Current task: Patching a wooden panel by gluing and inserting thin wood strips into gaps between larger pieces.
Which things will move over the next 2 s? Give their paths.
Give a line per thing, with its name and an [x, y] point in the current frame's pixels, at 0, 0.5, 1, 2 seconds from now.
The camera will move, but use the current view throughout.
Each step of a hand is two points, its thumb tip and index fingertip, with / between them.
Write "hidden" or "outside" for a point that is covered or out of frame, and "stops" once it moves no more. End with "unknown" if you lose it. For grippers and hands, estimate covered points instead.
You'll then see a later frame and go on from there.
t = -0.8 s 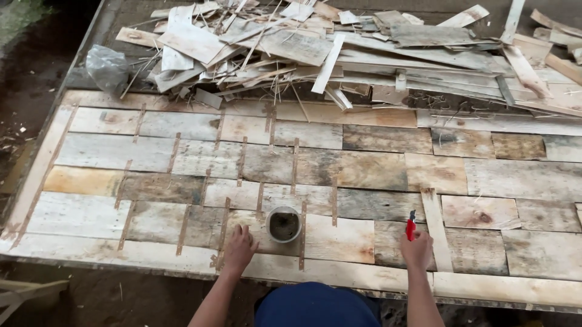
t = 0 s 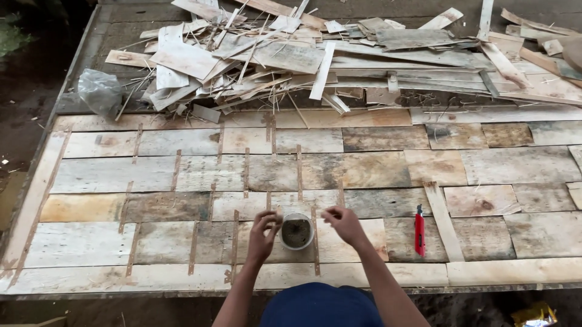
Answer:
brown paper tape strip: hidden [306, 208] [317, 209] [329, 208]
left hand: [280, 224]/[280, 220] [300, 229]/[296, 226] [302, 232]/[302, 215] [312, 226]/[315, 235]
right hand: [321, 215]/[322, 214] [302, 216]/[306, 212] [310, 211]/[313, 212] [321, 209]/[320, 211]

